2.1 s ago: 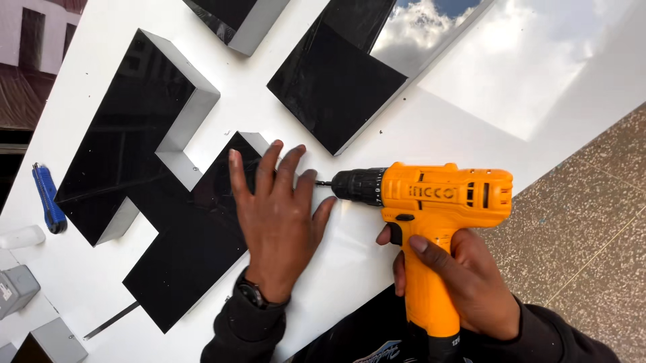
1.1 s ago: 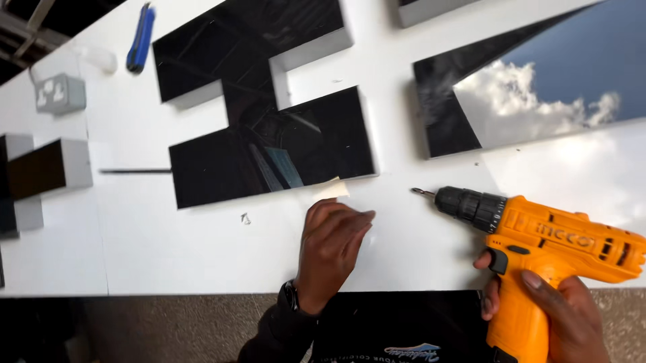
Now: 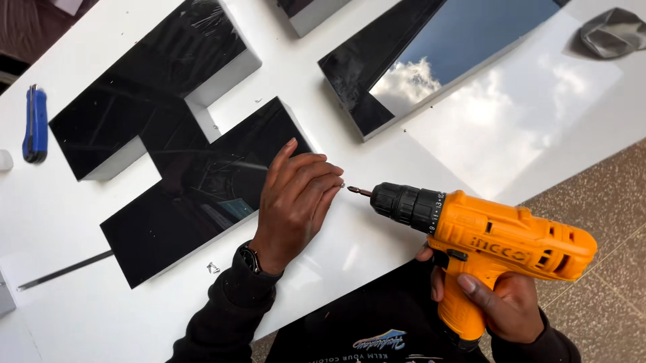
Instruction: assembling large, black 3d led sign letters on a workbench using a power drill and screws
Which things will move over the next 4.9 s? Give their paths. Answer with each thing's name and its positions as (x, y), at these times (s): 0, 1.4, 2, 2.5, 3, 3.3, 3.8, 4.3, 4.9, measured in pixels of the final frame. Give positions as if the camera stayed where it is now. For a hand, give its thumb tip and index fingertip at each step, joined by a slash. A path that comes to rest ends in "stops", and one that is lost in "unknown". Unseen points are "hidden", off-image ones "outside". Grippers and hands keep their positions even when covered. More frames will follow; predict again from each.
orange cordless drill: (485, 245) (473, 243) (386, 291) (384, 279) (399, 272) (397, 270) (393, 267) (390, 264) (387, 264)
small metal screw: (342, 186) (350, 177) (331, 185) (322, 186) (327, 182) (324, 184) stops
left hand: (339, 180)/(338, 181) (316, 171)/(320, 154) (294, 183)/(318, 160) (312, 166)/(289, 121) (307, 145)/(280, 102) stops
right hand: (463, 277)/(451, 225) (451, 271)/(441, 234) (413, 276)/(376, 257) (402, 265)/(366, 252) (415, 261)/(374, 248) (414, 262)/(373, 249) (411, 262)/(371, 250) (410, 254)/(368, 245) (406, 250)/(364, 243)

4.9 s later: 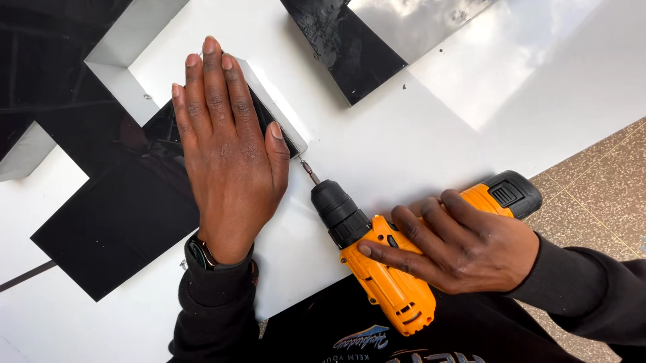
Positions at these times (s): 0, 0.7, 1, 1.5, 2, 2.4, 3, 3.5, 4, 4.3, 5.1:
orange cordless drill: (391, 264) (383, 260) (385, 255) (405, 287) (539, 213) (396, 260) (414, 238) (386, 259) (393, 270) (401, 278) (419, 185)
small metal screw: hidden hidden hidden hidden hidden (177, 276) (170, 275) (175, 304) (198, 303) (204, 298) (239, 93)
left hand: (271, 118)/(230, 58) (272, 117)/(231, 57) (273, 117)/(227, 57) (271, 118)/(222, 62) (177, 286)/(175, 278) (185, 280)/(178, 275) (177, 283)/(173, 283) (170, 308)/(172, 300) (190, 303)/(195, 296) (199, 298)/(205, 291) (68, 49)/outside
right hand: (411, 244)/(361, 243) (400, 237)/(354, 237) (406, 239)/(352, 241) (432, 254)/(374, 271) (540, 151)/(494, 197) (376, 291)/(381, 237) (390, 262)/(393, 227) (380, 247)/(359, 217) (381, 305)/(368, 222) (380, 287)/(361, 216) (423, 165)/(385, 101)

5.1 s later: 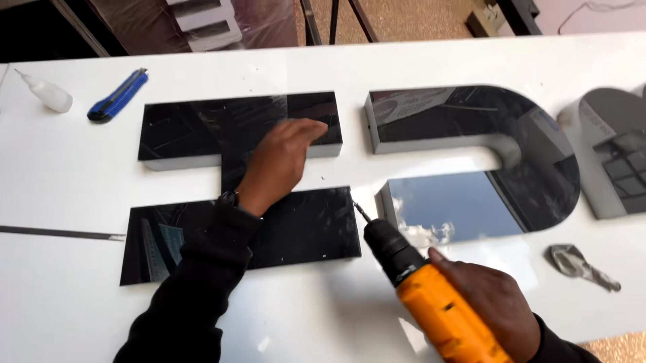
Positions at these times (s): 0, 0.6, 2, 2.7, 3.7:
orange cordless drill: (439, 308) (407, 212) (388, 207) (386, 204) (384, 201)
small metal screw: (355, 205) (346, 151) (332, 152) stops
right hand: (443, 297)/(437, 249) (421, 191)/(382, 178) (397, 188)/(360, 184) (391, 180)/(358, 175) (389, 178)/(356, 171)

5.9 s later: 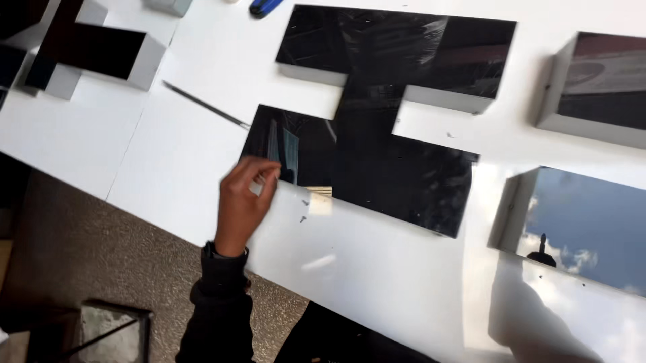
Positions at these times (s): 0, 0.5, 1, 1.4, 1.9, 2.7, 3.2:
orange cordless drill: hidden outside outside outside outside (509, 289) (607, 192)
small metal screw: (303, 219) (322, 226) (348, 237) (378, 275) (381, 281) (395, 278) (408, 274)
left hand: (281, 172)/(283, 163) (297, 225)/(302, 216) (347, 237)/(349, 235) (376, 268)/(378, 272) (381, 275)/(382, 277) (437, 304)/(469, 250) (501, 230)/(533, 219)

